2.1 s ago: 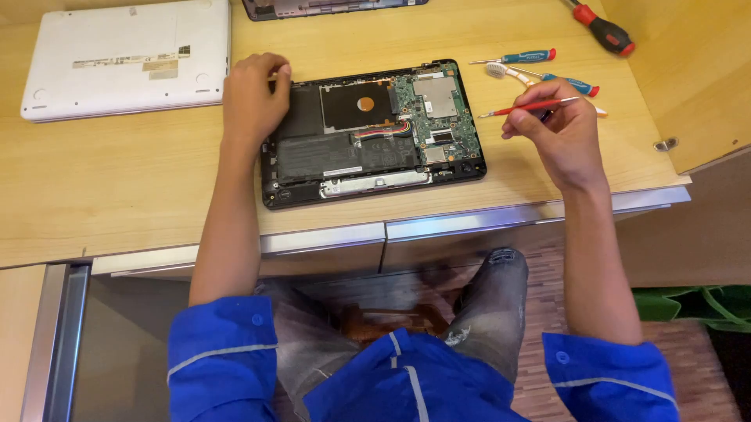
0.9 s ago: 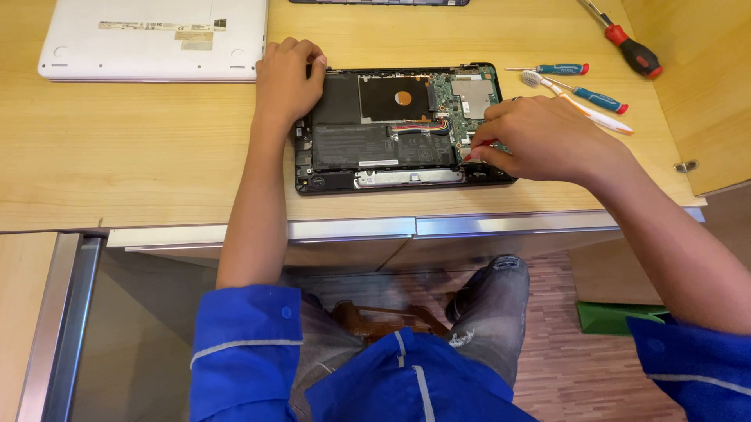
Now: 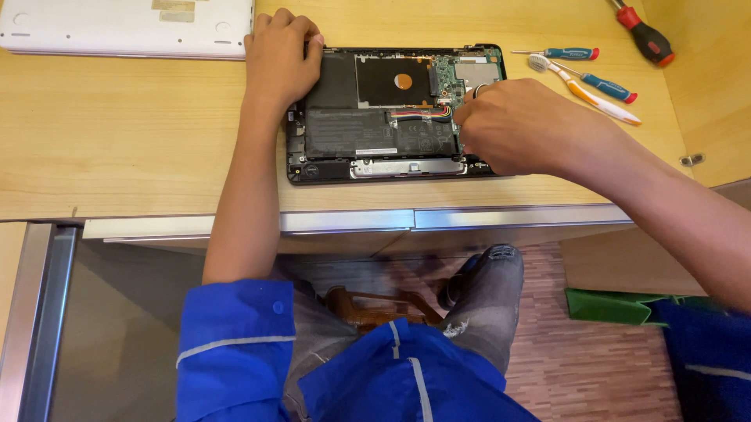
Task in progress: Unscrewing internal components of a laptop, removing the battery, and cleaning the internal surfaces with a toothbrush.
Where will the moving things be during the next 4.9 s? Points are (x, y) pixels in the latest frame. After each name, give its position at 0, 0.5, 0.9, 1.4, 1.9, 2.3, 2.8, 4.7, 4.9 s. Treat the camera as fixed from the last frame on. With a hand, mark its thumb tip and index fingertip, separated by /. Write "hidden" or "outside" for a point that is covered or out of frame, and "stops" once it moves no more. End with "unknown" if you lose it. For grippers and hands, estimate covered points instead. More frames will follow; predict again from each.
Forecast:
left hand: (317, 37)/(315, 41) (315, 38)/(314, 40) (316, 36)/(314, 39) (315, 37)/(313, 40) (314, 36)/(314, 40) (314, 36)/(314, 40) (314, 36)/(315, 39) (417, 376)/outside (406, 221)/(401, 230)
right hand: (491, 138)/(494, 149) (490, 133)/(482, 143) (485, 133)/(480, 144) (480, 137)/(477, 149) (479, 138)/(477, 148) (477, 137)/(475, 144) (478, 137)/(478, 142) (474, 138)/(473, 140) (480, 134)/(487, 132)

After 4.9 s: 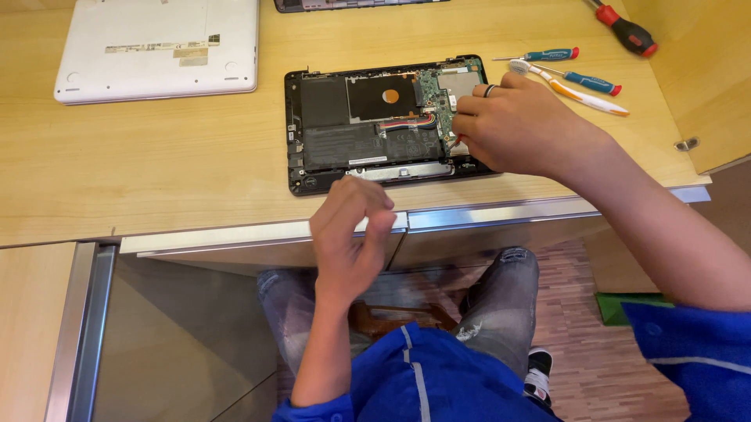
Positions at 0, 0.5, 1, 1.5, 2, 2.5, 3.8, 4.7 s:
small red precision screwdriver: (459, 140) (461, 143) (521, 137) (509, 145) (510, 146) (516, 145) (522, 141) (366, 161)
tiny dark screw: hidden hidden hidden hidden hidden hidden (235, 133) (219, 137)
left hand: (381, 211)/(385, 224) (426, 158)/(428, 155) (224, 141)/(223, 151) (230, 142)/(230, 153) (233, 139)/(236, 142) (225, 131)/(222, 130) (231, 128)/(230, 127) (344, 191)/(338, 155)
right hand: (465, 139)/(472, 136) (453, 151)/(447, 142) (506, 139)/(502, 136) (501, 144)/(496, 140) (501, 141)/(496, 138) (501, 141)/(496, 138) (506, 139)/(503, 135) (368, 155)/(384, 149)

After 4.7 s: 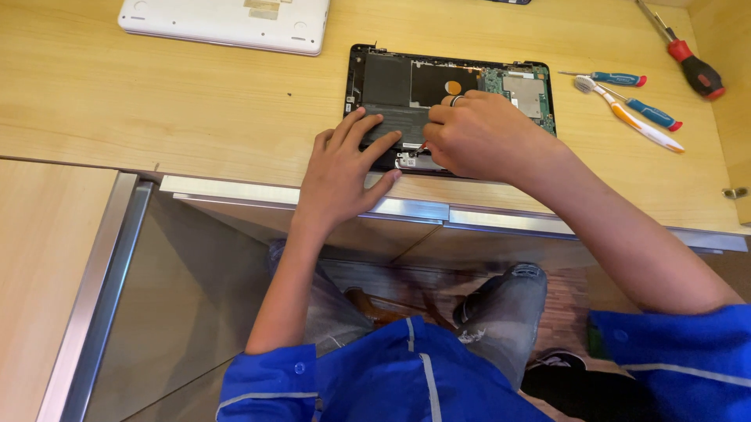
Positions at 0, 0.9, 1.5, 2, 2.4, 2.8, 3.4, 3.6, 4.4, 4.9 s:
right hand: (430, 142)/(445, 140) (409, 135)/(427, 149) (415, 140)/(423, 148) (419, 137)/(427, 141) (416, 132)/(429, 145) (427, 133)/(429, 147) (434, 134)/(429, 143) (430, 135)/(426, 142) (417, 134)/(415, 141) (427, 133)/(432, 142)

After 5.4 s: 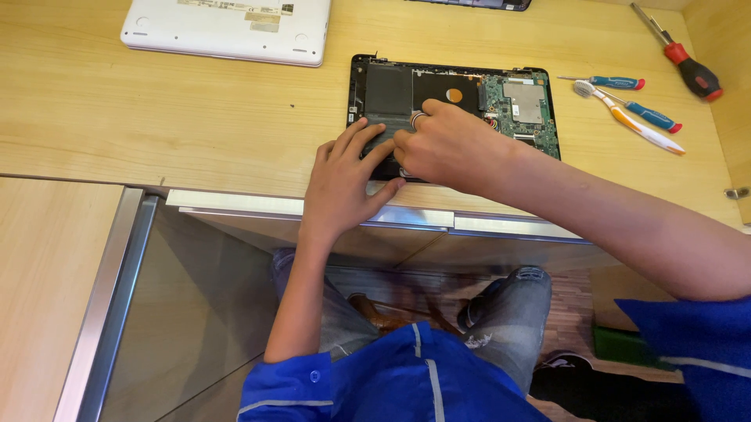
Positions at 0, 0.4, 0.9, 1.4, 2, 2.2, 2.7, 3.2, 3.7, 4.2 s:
left hand: (401, 183)/(397, 145) (401, 184)/(399, 143) (401, 184)/(395, 145) (401, 184)/(398, 143) (400, 185)/(394, 144) (400, 185)/(395, 144) (401, 184)/(396, 144) (398, 170)/(386, 141) (368, 152)/(372, 147) (295, 116)/(293, 113)
right hand: (425, 150)/(422, 155) (434, 143)/(432, 149) (424, 149)/(415, 151) (420, 147)/(422, 150) (410, 161)/(407, 153) (411, 160)/(408, 153) (410, 152)/(410, 145) (424, 124)/(415, 133) (399, 117)/(385, 125) (477, 149)/(467, 137)

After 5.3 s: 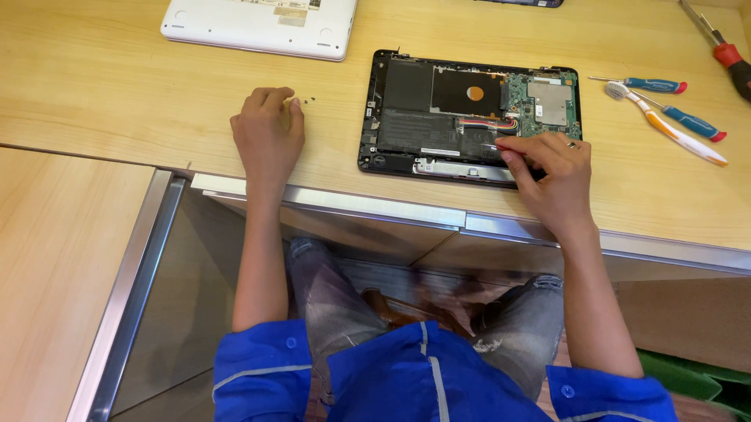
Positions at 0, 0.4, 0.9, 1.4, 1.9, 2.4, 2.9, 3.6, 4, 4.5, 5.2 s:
small red precision screwdriver: (509, 148) (527, 149) (574, 148) (556, 150) (583, 127) (528, 107) (521, 108) (511, 114) hidden hidden (516, 109)
left hand: (293, 102)/(293, 97) (308, 102)/(311, 90) (423, 158)/(402, 98) (435, 140)/(425, 95) (510, 167)/(494, 122) (508, 167)/(501, 117) (510, 166)/(504, 117) (509, 165)/(499, 119) (509, 165)/(500, 120) (508, 168)/(497, 120) (513, 160)/(506, 115)
right hand: (501, 151)/(498, 144) (522, 154)/(516, 143) (568, 151)/(568, 137) (553, 154)/(550, 142) (588, 126)/(578, 124) (538, 104)/(533, 105) (528, 100)/(528, 104) (541, 100)/(536, 114) (538, 97)/(544, 114) (526, 99)/(533, 116) (543, 93)/(539, 103)

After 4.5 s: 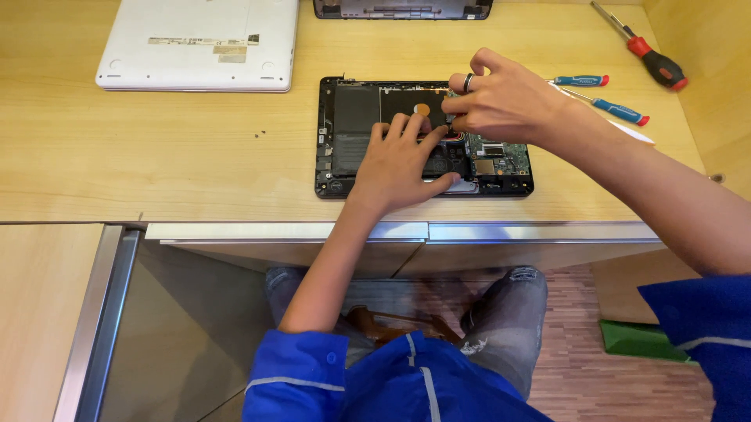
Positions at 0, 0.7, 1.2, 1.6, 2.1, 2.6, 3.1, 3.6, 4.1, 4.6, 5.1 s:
left hand: (458, 176)/(442, 131) (461, 168)/(449, 126) (461, 168)/(448, 127) (461, 168)/(448, 131) (459, 168)/(448, 130) (459, 168)/(448, 132) (460, 169)/(448, 133) (460, 169)/(447, 136) (459, 168)/(446, 137) (458, 169)/(447, 135) (437, 139)/(428, 115)
right hand: (464, 109)/(474, 123) (479, 102)/(477, 112) (476, 106)/(472, 113) (472, 110)/(476, 116) (478, 112)/(484, 116) (469, 117)/(483, 122) (468, 119)/(465, 112) (469, 121)/(466, 116) (470, 115)/(467, 117) (466, 116)/(475, 118) (455, 110)/(471, 102)

